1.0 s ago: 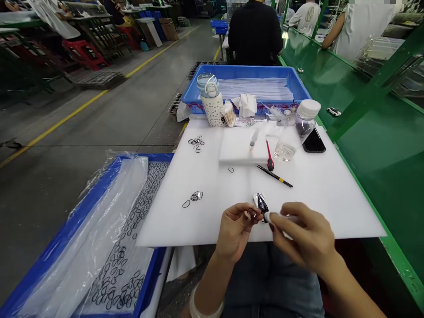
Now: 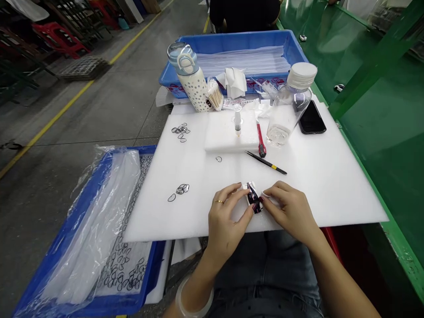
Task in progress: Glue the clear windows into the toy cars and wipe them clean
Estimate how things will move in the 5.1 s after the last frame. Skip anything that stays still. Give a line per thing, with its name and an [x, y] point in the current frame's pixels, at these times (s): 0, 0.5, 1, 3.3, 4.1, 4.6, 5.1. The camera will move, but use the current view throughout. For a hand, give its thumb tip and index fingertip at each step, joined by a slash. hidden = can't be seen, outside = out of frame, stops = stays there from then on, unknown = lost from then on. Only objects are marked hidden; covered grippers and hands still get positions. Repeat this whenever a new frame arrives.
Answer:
black and white toy car: [254, 198] [253, 198] [253, 198] outside outside outside hidden
black and white toy car: [339, 87] [339, 87] hidden [331, 167] [249, 211] [251, 207] [249, 207]
white wiping cloth: [265, 196] [263, 197] [271, 195] [294, 173] stops
glue syringe: [238, 121] [238, 121] [238, 121] [238, 121] [246, 113] [305, 162] [279, 186]
left hand: [249, 202]/[250, 190] [247, 201]/[250, 190] [250, 202]/[251, 191] [257, 213]/[256, 194] [255, 224]/[260, 197] [260, 210]/[254, 194] [261, 215]/[255, 199]
right hand: [263, 197]/[263, 200] [262, 198]/[264, 200] [271, 197]/[267, 198] [335, 180]/[332, 161] [246, 113]/[242, 117] [376, 114]/[303, 184] [310, 165]/[284, 201]

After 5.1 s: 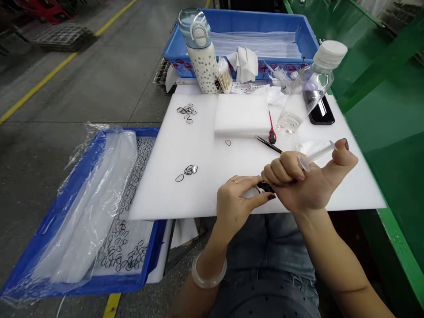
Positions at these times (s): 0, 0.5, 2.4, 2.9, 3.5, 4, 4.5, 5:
white wiping cloth: [306, 148] [306, 148] hidden [350, 159] [423, 112] [392, 48] [353, 137] outside
glue syringe: [308, 160] [309, 163] [265, 99] stops
clear bottle with white cap: [309, 88] [309, 88] [309, 88] [309, 88] [309, 88] [322, 94] [405, 96] [356, 93]
small clear black-rimmed window: hidden hidden hidden hidden hidden hidden [235, 178] [245, 180]
left hand: [277, 194]/[267, 181] [277, 193]/[267, 181] [181, 176]/[181, 173] [188, 171]/[188, 165] [180, 171]/[185, 171] [195, 172]/[206, 173] [229, 180]/[231, 174] [236, 176]/[239, 179]

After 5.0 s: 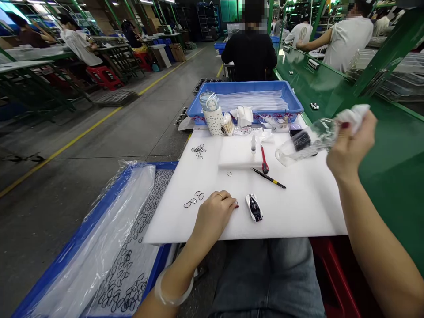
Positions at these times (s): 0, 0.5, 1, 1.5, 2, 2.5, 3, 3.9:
white wiping cloth: [351, 117] [322, 120] [260, 194] [244, 197] [268, 194] [264, 205] [263, 206] [264, 212]
clear bottle with white cap: [313, 140] [288, 137] stops
small clear black-rimmed window: [240, 206] [248, 208] [238, 206] [237, 210] [241, 210] [253, 210] [252, 208] [253, 212]
left hand: [233, 204]/[236, 206] [250, 205]/[252, 204] [239, 207]/[241, 204] [240, 210]/[238, 206] [243, 211]/[241, 206] [255, 213]/[255, 206] [251, 212]/[252, 201] [253, 220]/[257, 196]
right hand: [332, 120]/[334, 109] [343, 92]/[347, 100] [249, 202]/[256, 202] [249, 210]/[246, 206] [274, 199]/[269, 200] [262, 208]/[260, 208] [260, 208]/[261, 210] [269, 216]/[264, 211]

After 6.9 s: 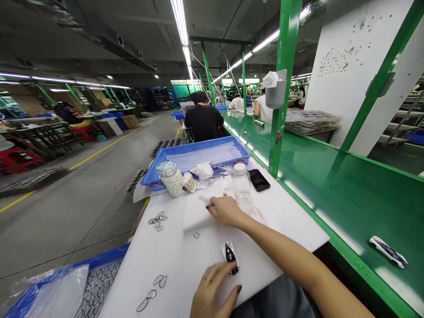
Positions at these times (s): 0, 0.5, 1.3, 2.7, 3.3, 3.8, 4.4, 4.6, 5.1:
white wiping cloth: [257, 215] [257, 215] [257, 215] [257, 215] [270, 218] [291, 210] [243, 305] [238, 304] [221, 264]
glue syringe: [205, 201] [234, 230] [243, 231] [211, 192] stops
small clear black-rimmed window: [163, 282] [163, 282] [163, 282] [163, 282] [166, 280] [168, 278] [232, 264] [228, 265] [213, 275]
left hand: [231, 284]/[236, 264] [243, 274]/[238, 252] [242, 264]/[237, 254] [240, 274]/[237, 252] [188, 270]/[187, 260] [169, 277]/[173, 273] [234, 267]/[233, 258] [229, 267]/[229, 260] [213, 274]/[215, 267]
right hand: [206, 207]/[211, 206] [235, 228]/[232, 236] [248, 215]/[249, 243] [234, 197]/[236, 196] [270, 204]/[270, 204] [290, 201]/[291, 210] [232, 261]/[239, 274] [226, 261]/[234, 275] [225, 265]/[215, 267]

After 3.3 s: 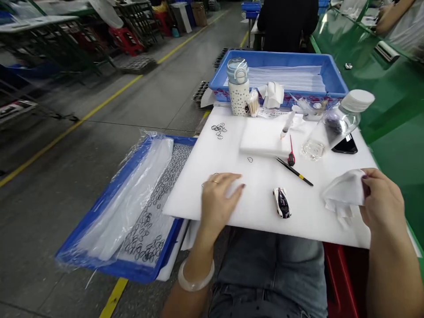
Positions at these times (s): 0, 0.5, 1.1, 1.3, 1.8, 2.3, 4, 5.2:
white wiping cloth: [344, 192] [415, 208] [294, 250] [290, 246] [285, 205] [285, 207] hidden hidden
small clear black-rimmed window: [223, 180] [226, 181] [296, 213] [290, 210] [273, 209] [275, 212] [273, 209] [277, 210]
left hand: [242, 185]/[242, 177] [226, 181]/[229, 180] [298, 217]/[299, 208] [289, 211]/[290, 205] [275, 208]/[274, 201] [278, 212]/[274, 205] [275, 209]/[274, 203] [276, 209]/[275, 205]
right hand: [358, 178]/[357, 177] outside/[408, 206] [299, 211]/[295, 223] [293, 207]/[290, 219] [291, 209]/[282, 206] [295, 216]/[288, 210] unknown

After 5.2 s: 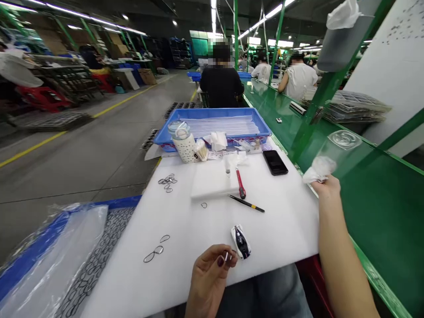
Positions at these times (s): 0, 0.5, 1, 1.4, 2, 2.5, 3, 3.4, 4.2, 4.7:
white wiping cloth: hidden [270, 140] [221, 246] [228, 249] [258, 235] [256, 242] [253, 239] [252, 240] [253, 249] [242, 250]
small clear black-rimmed window: [229, 256] [225, 255] [218, 256] [220, 260] [229, 256] [240, 245] [239, 243] [239, 244] [240, 248] hidden
left hand: [226, 256]/[228, 250] [223, 255]/[226, 247] [219, 255]/[221, 248] [224, 260]/[221, 253] [230, 257]/[228, 250] [242, 249]/[240, 238] [239, 247]/[239, 235] [238, 248]/[241, 233] [242, 259]/[247, 236] [241, 256]/[245, 239]

